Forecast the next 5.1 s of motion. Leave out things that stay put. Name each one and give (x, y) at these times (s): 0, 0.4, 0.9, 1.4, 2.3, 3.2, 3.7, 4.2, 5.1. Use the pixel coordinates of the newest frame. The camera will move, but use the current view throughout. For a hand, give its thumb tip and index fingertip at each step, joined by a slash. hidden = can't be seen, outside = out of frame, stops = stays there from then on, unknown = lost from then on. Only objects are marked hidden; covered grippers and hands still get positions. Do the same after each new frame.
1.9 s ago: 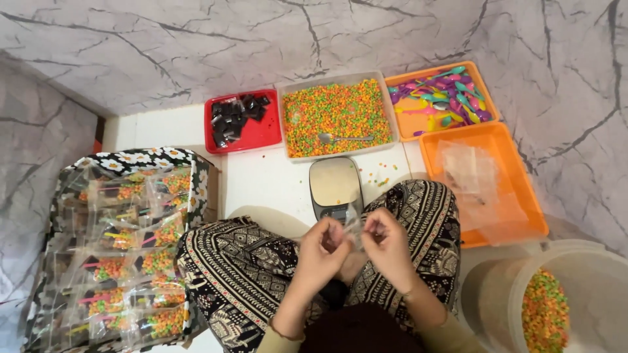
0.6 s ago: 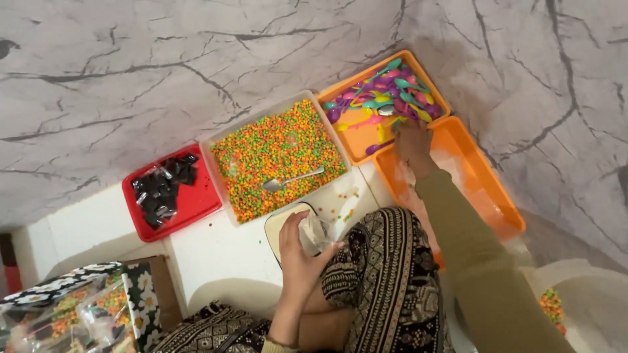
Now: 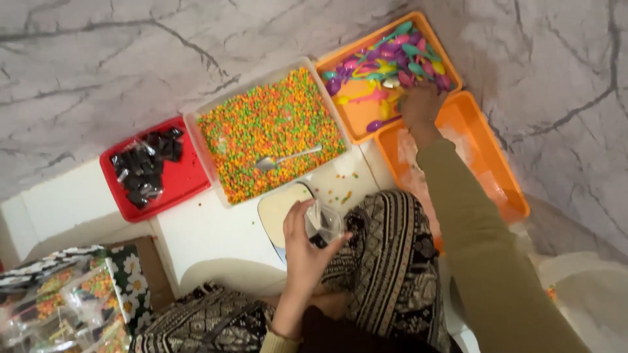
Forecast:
clear plastic pouch: (324, 222) (320, 239) (308, 282) (321, 307) (287, 274) (223, 233) (200, 232) (203, 193) (190, 188)
yellow plastic spoon: hidden (376, 148) (318, 299) (324, 309) (290, 275) (228, 231) (205, 230) (213, 183) (191, 178)
metal spoon: (285, 159) (285, 159) (285, 159) (285, 159) (285, 159) (271, 111) (259, 141) (258, 130) (270, 166)
left hand: (349, 235)/(315, 201) (348, 254)/(306, 217) (341, 294)/(292, 263) (335, 311)/(308, 285) (301, 282)/(272, 256) (244, 240)/(204, 219) (221, 236)/(180, 217) (223, 195)/(194, 178) (211, 185)/(172, 172)
right hand: (407, 94)/(406, 99) (368, 150)/(364, 152) (320, 290)/(320, 268) (326, 304)/(331, 298) (306, 246)/(306, 224) (296, 110)/(295, 111) (268, 134)/(270, 137) (265, 106)/(269, 114) (271, 154)/(275, 162)

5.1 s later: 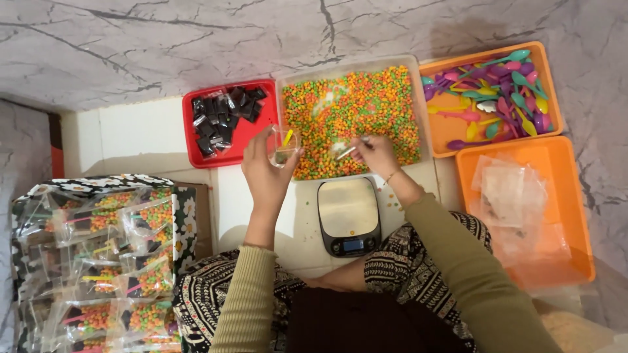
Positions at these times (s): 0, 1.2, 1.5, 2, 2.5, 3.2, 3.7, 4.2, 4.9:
clear plastic pouch: (284, 148) (290, 146) (287, 149) (289, 155) (298, 151) (277, 162) (298, 157) (293, 162) (289, 163)
yellow plastic spoon: (287, 139) (301, 133) (292, 139) (293, 148) (304, 145) (283, 156) (292, 154) (301, 152) (294, 156)
metal spoon: (348, 151) (369, 126) (359, 154) (350, 139) (324, 135) (341, 148) (334, 130) (357, 150) (354, 127)
left hand: (302, 152)/(274, 128) (302, 143)/(294, 138) (310, 153)/(278, 129) (301, 164)/(274, 134) (316, 160)/(286, 137) (298, 168)/(268, 149) (315, 164)/(284, 142) (304, 164)/(286, 153) (307, 170)/(278, 150)
right hand: (353, 139)/(352, 148) (384, 119)/(380, 135) (365, 141)/(365, 153) (373, 123)/(367, 133) (333, 136)/(330, 135) (357, 135)/(352, 141) (355, 112)/(347, 128) (366, 139)/(367, 158) (379, 113)/(370, 125)

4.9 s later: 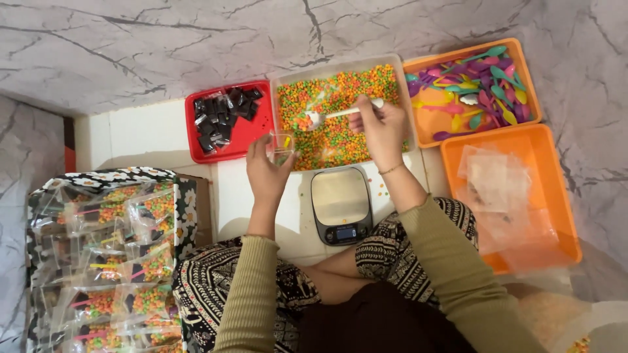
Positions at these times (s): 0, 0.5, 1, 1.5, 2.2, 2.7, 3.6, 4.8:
clear plastic pouch: (282, 149) (273, 178) (300, 237) (343, 220) (332, 220) (332, 220) (332, 220) (325, 209)
metal spoon: (339, 114) (340, 132) (335, 149) stops
left hand: (299, 157)/(272, 138) (295, 176)/(263, 162) (323, 235)/(287, 212) (301, 271)/(264, 245) (296, 260)/(280, 241) (298, 255)/(290, 241) (302, 253)/(300, 245) (311, 258)/(301, 241)
right hand: (360, 97)/(353, 109) (366, 131)/(356, 138) (319, 238)/(324, 205) (370, 200)/(371, 197) (397, 201)/(392, 194) (400, 207)/(391, 200) (396, 207)/(386, 202) (360, 199)/(362, 196)

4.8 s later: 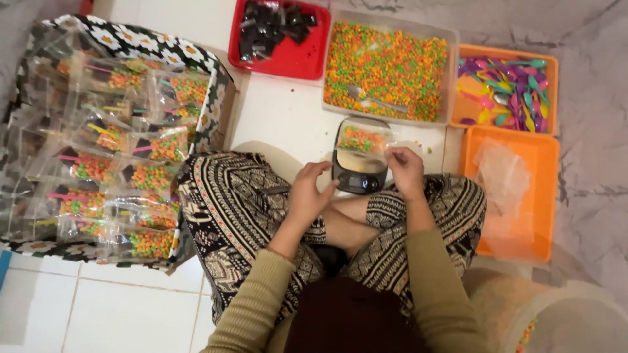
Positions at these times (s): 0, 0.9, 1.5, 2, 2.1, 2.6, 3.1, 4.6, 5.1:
clear plastic pouch: (364, 141) (277, 96) (249, 108) (261, 122) (270, 129) (351, 212) (403, 280) outside outside
small dark sachet: hidden hidden hidden (299, 108) (303, 128) (345, 194) (369, 234) (398, 285) (396, 294)
left hand: (337, 183)/(331, 165) (309, 134)/(279, 104) (293, 150)/(268, 126) (303, 152)/(264, 120) (310, 156)/(276, 123) (345, 205)/(336, 172) (379, 239)/(370, 207) (401, 277)/(403, 269) (399, 285)/(407, 276)
right hand: (387, 151)/(388, 150) (276, 63)/(270, 55) (262, 40)/(258, 38) (307, 127)/(302, 116) (308, 151)/(303, 133) (339, 225)/(340, 205) (369, 261)/(387, 237) (406, 275)/(407, 267) (408, 282)/(406, 275)

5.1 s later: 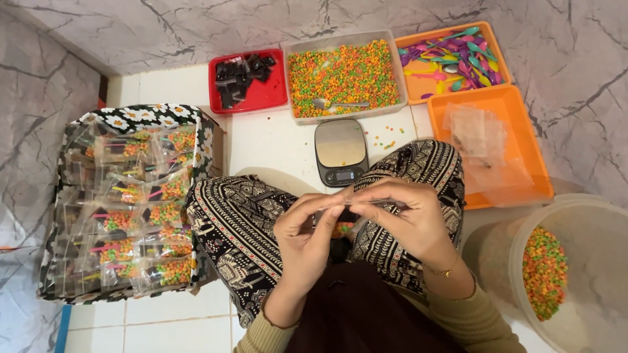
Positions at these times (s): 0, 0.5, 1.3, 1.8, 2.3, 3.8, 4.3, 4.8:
clear plastic pouch: (345, 216) (340, 216) (336, 219) (334, 217) (314, 202) (114, 156) (69, 169) hidden
small dark sachet: (346, 215) (345, 216) (338, 215) (339, 217) (334, 201) hidden hidden hidden
left hand: (345, 206)/(346, 194) (337, 199)/(340, 197) (330, 199)/(333, 195) (338, 204)/(337, 199) (344, 218)/(327, 180) (126, 167)/(100, 173) (193, 153)/(190, 147) (300, 160)/(298, 155)
right hand: (357, 205)/(351, 199) (351, 206)/(346, 205) (347, 204)/(338, 193) (348, 204)/(343, 200) (362, 188)/(366, 178) (326, 172)/(331, 162) (323, 172)/(323, 167) (494, 131)/(494, 128)

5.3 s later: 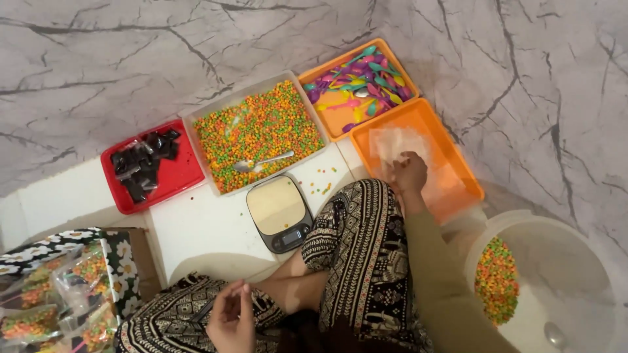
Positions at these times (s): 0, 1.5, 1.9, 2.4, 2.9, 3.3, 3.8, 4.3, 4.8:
clear plastic pouch: hidden (288, 244) (298, 252) (297, 252) (297, 245) (305, 245) (308, 195) (293, 205) (276, 216)
purple plastic spoon: hidden hidden hidden hidden hidden (351, 129) (351, 129) (344, 125) (283, 192)
left hand: (247, 289)/(244, 283) (307, 282)/(305, 270) (308, 275)/(310, 275) (303, 277)/(299, 282) (298, 267)/(291, 270) (324, 270)/(312, 221) (324, 211)/(304, 172) (313, 217)/(289, 182) (292, 223)/(256, 192)
right hand: (395, 159)/(401, 154) (302, 282)/(298, 264) (309, 276)/(302, 259) (300, 269)/(303, 261) (308, 258)/(316, 262) (316, 247)/(321, 242) (349, 131)/(346, 126) (345, 130)/(347, 128) (288, 184)/(278, 185)

